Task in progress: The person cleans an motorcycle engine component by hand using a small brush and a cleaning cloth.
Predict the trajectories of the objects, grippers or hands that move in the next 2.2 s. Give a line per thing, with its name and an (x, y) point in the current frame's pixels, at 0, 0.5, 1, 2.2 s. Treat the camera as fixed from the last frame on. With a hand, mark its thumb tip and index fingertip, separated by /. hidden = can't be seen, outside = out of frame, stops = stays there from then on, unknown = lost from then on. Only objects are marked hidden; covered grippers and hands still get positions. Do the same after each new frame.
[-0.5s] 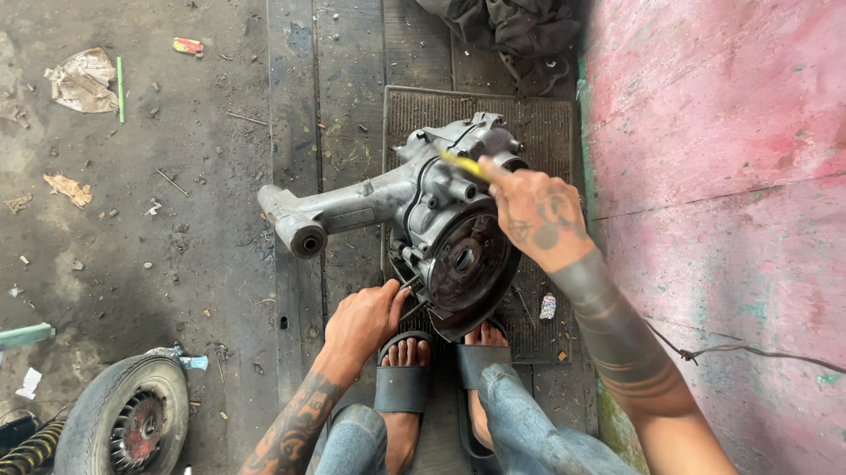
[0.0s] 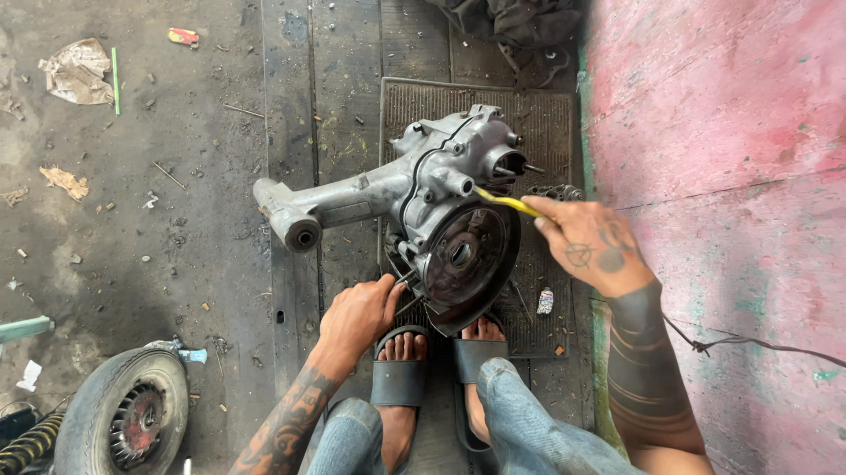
small yellow brush: (510, 203) (514, 180) (510, 189) (502, 162)
right hand: (546, 216)/(528, 200) (550, 181)/(534, 175) (527, 192)/(529, 188) (513, 208)/(506, 175)

